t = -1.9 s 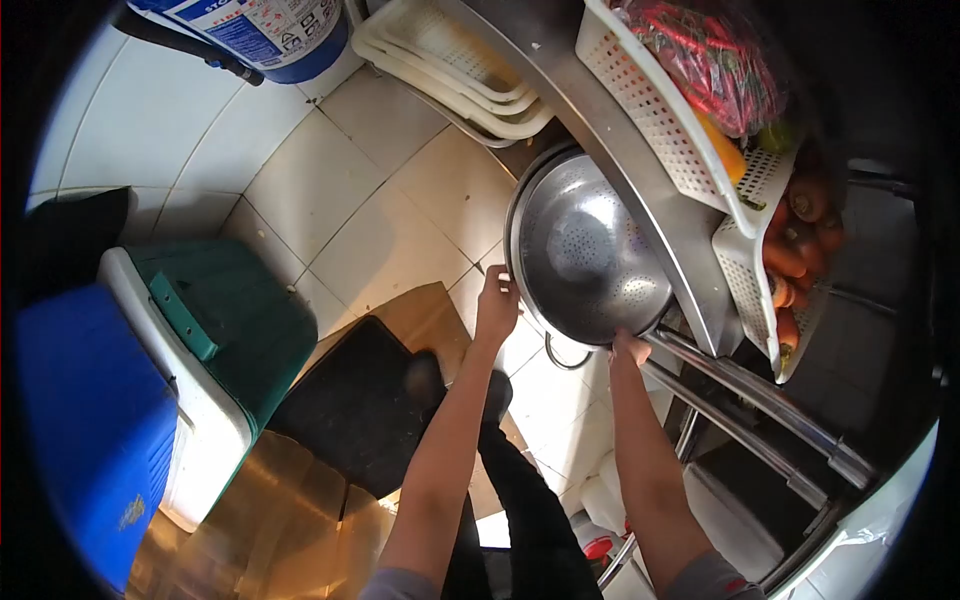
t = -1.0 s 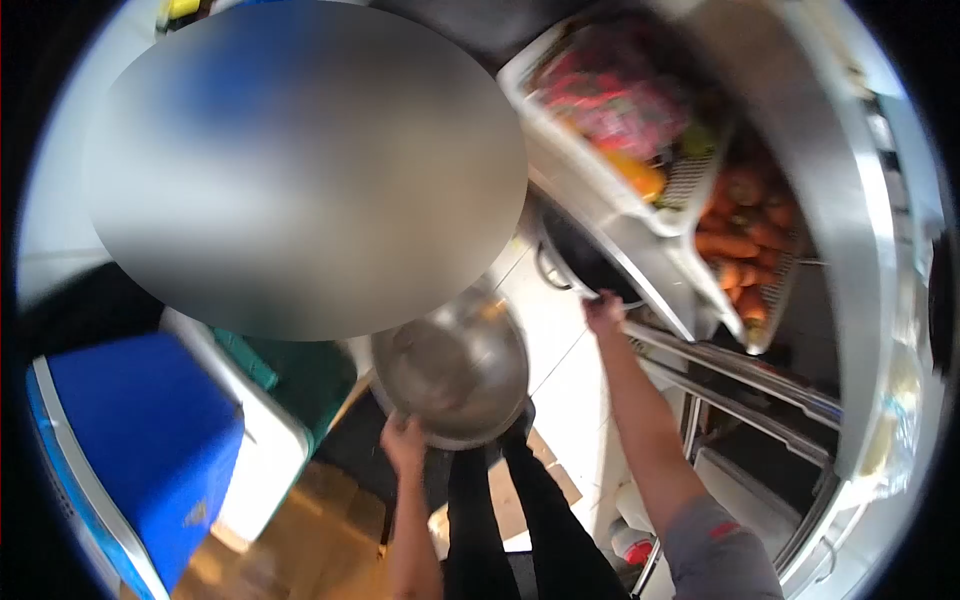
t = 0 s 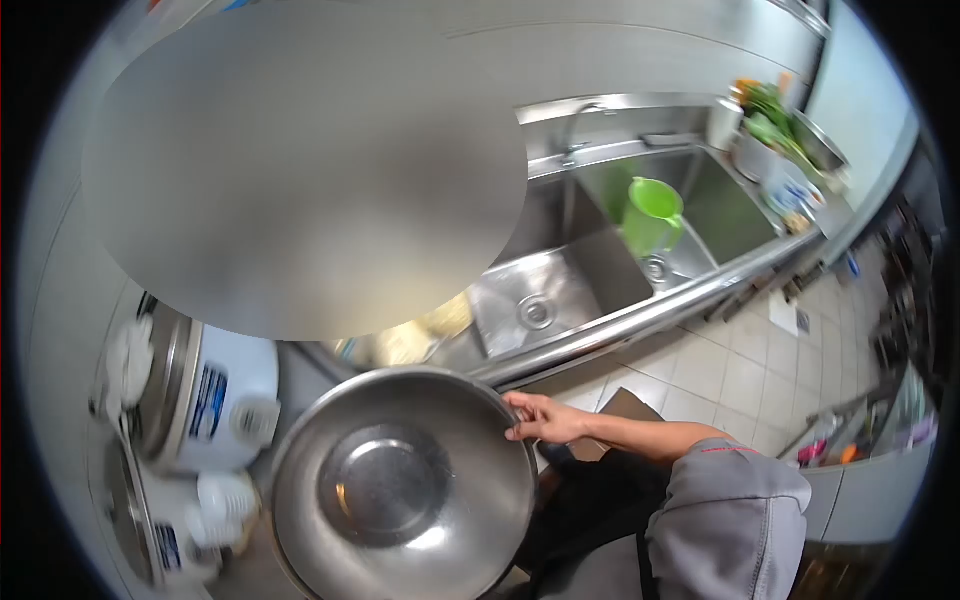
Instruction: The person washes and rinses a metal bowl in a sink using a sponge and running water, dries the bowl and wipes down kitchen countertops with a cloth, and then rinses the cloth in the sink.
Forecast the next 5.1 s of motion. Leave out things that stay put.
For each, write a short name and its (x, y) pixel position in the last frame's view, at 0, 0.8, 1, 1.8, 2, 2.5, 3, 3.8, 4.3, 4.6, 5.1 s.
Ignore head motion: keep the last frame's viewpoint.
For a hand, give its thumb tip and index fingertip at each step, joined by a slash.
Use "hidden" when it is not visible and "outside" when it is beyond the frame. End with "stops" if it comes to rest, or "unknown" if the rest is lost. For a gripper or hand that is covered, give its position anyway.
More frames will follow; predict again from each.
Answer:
large steel bowl: (399, 487) (575, 195) (605, 191) (668, 165) (675, 159) (698, 172) (588, 176) (516, 240) (517, 254) (521, 254) (526, 253)
blue-green sponge: hidden hidden hidden hidden (778, 186) (790, 165) (589, 226) (505, 233) (502, 237) (517, 336) (535, 258)
left hand: (383, 587)/(354, 586) (568, 230)/(524, 229) (590, 216)/(562, 211) (690, 167)/(669, 143) (699, 166)/(674, 147) (688, 188)/(673, 174) (590, 222)/(565, 204) (494, 262)/(478, 242) (491, 261)/(482, 255) (496, 262)/(487, 255) (510, 253)/(503, 258)
right hand: (521, 416)/(504, 392) (722, 235)/(717, 236) (765, 219)/(763, 216) (779, 201)/(778, 199) (788, 196)/(786, 193) (799, 167)/(794, 159) (604, 233)/(589, 211) (512, 242)/(507, 234) (506, 246)/(506, 234) (525, 335)/(517, 335) (541, 262)/(534, 257)

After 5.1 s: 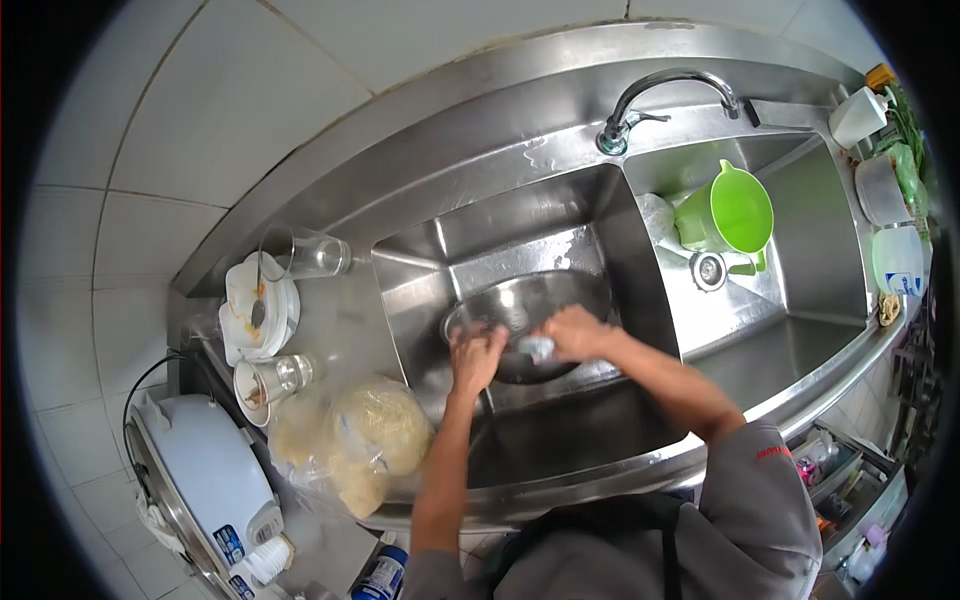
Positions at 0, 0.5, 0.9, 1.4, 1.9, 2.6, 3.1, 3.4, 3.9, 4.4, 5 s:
large steel bowl: (525, 322) (549, 319) (515, 356) (522, 361) (515, 367) (613, 356) (609, 333) (607, 315) (571, 304) (564, 290) (572, 299)
blue-green sponge: (535, 348) (558, 344) (535, 368) (499, 405) (563, 310) (822, 250) hidden hidden hidden hidden hidden
chrome swivel faucet: (666, 78) (666, 78) (666, 78) (666, 78) (666, 78) (666, 78) (666, 78) (666, 78) (616, 114) (618, 101) (618, 101)
left hand: (497, 330)/(489, 324) (512, 322)/(526, 323) (430, 446)/(451, 427) (447, 386)/(467, 379) (430, 404)/(449, 384) (552, 381)/(559, 367) (571, 345)/(576, 343) (595, 322)/(594, 305) (570, 295)/(563, 281) (574, 289)/(557, 273) (571, 287)/(558, 266)
right hand: (544, 362)/(535, 341) (552, 369)/(563, 335) (602, 326)/(579, 342) (484, 403)/(489, 383) (566, 316)/(563, 304) (822, 266)/(826, 243) unknown

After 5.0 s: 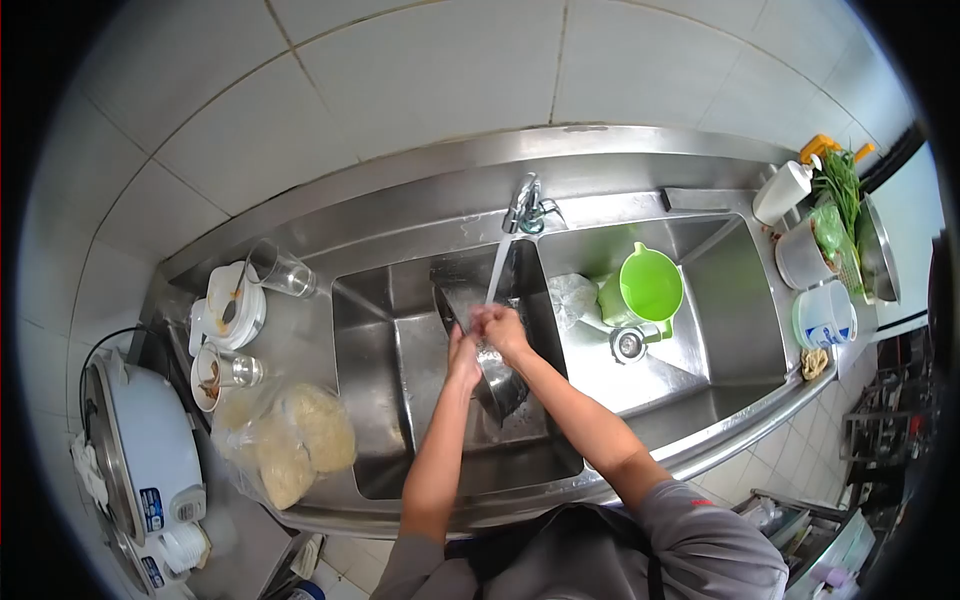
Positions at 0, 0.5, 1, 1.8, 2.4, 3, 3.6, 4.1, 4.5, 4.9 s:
large steel bowl: (482, 342) (479, 330) (486, 329) (508, 348) (491, 340) (482, 349) (502, 356) (507, 376) (502, 375) (487, 337)
chrome swivel faucet: (525, 196) (525, 196) (525, 196) (525, 196) (525, 196) (525, 196) (545, 196) (553, 183) (559, 182) (533, 198)
left hand: (481, 331)/(473, 315) (475, 318)/(461, 305) (474, 314)/(466, 305) (500, 325)/(495, 318) (498, 332)/(486, 321) (487, 344)/(480, 331) (504, 340)/(500, 332) (519, 364)/(515, 354) (495, 356)/(493, 348) (465, 312)/(460, 306)
right hand: (480, 311)/(473, 316) (565, 266)/(556, 262) (509, 290)/(498, 288) (560, 303)/(571, 301) (562, 308)/(574, 311) (563, 306)/(581, 307) (566, 180)/(539, 204) (603, 255)/(592, 254) (591, 203)/(578, 219) (526, 249)/(508, 258)

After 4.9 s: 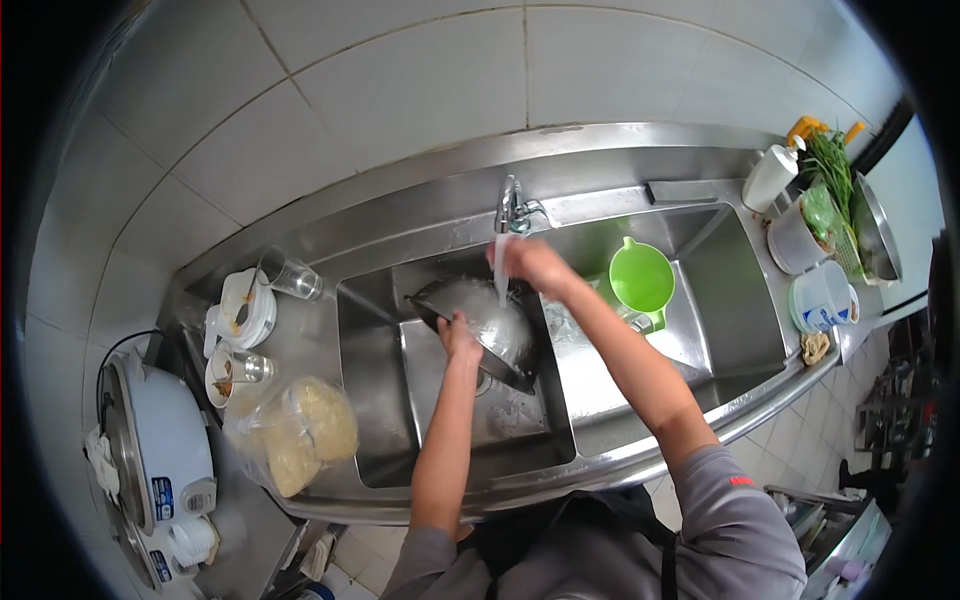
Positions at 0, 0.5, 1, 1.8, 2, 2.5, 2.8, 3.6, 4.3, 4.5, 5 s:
large steel bowl: (478, 330) (481, 357) (498, 371) (442, 332) (471, 341) (469, 352) (504, 373) (527, 402) (424, 337) (404, 314) (491, 350)
left hand: (457, 306)/(453, 302) (516, 267)/(507, 253) (430, 355)/(427, 349) (396, 351)/(382, 331) (525, 417)/(518, 398) (468, 403)/(461, 406) (502, 308)/(506, 297) (489, 249)/(493, 249) (331, 362)/(329, 353) (323, 369)/(317, 363) (530, 366)/(513, 356)
right hand: (505, 243)/(490, 253) (522, 324)/(529, 312) (559, 294)/(565, 297) (482, 263)/(508, 266) (488, 278)/(509, 279) (507, 280)/(515, 289) (493, 308)/(493, 293) (502, 323)/(501, 312) (511, 275)/(513, 270) (481, 260)/(489, 258) (480, 289)/(487, 287)

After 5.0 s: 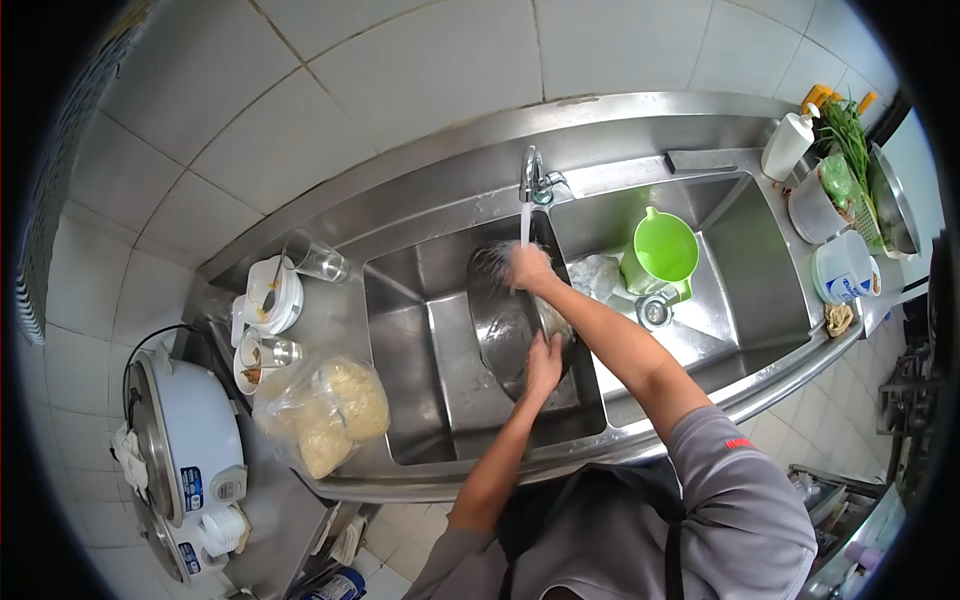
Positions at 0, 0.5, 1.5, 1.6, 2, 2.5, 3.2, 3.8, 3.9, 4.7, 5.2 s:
large steel bowl: (519, 321) (537, 332) (513, 345) (508, 349) (490, 348) (500, 336) stops
chrome swivel faucet: (531, 165) (541, 165) (560, 150) stops
left hand: (559, 335)/(541, 326) (524, 298)/(523, 299) (490, 334)/(494, 334) (482, 339)/(487, 338) (468, 339)/(471, 337) (475, 330)/(480, 330) (479, 329)/(484, 327) unknown
right hand: (506, 261)/(513, 259) (544, 160)/(539, 177) (585, 220)/(578, 219) (578, 201)/(576, 199) (580, 188)/(579, 183) (604, 196)/(596, 197) (590, 155)/(591, 133) (600, 200)/(589, 211) (587, 193)/(581, 197) (582, 181)/(577, 183) (585, 176)/(579, 175)

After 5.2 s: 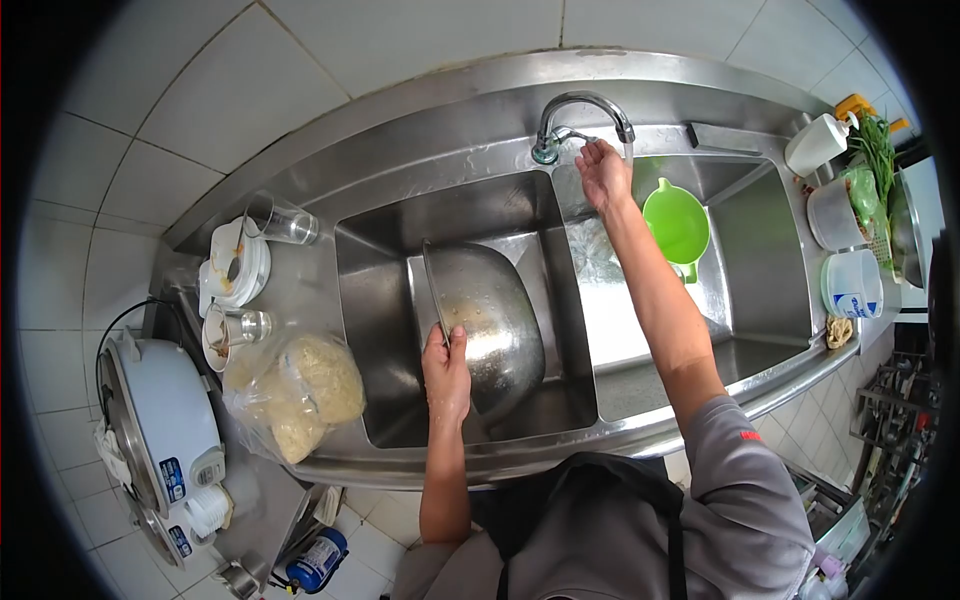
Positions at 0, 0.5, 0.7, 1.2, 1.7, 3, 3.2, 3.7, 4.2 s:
large steel bowl: (485, 330) (479, 330) (481, 334) (486, 324) (474, 342) (530, 407) (487, 385) (569, 510) (513, 526)
beige cloth: (838, 330) (838, 330) (838, 330) (838, 330) (838, 330) (853, 332) (830, 322) (533, 349) (514, 306)
left hand: (458, 326)/(465, 319) (455, 326)/(462, 319) (456, 329)/(464, 322) (448, 318)/(457, 315) (454, 325)/(452, 314) (406, 435)/(444, 369) (381, 418)/(360, 372) (443, 579)/(408, 560) (425, 569)/(387, 552)
right hand: (601, 140)/(593, 137) (622, 181)/(604, 185) (627, 190)/(610, 194) (573, 197)/(557, 202) (501, 378)/(492, 328) (851, 331)/(856, 325) (852, 326)/(851, 307) (417, 460)/(377, 413) (479, 352)/(473, 303)

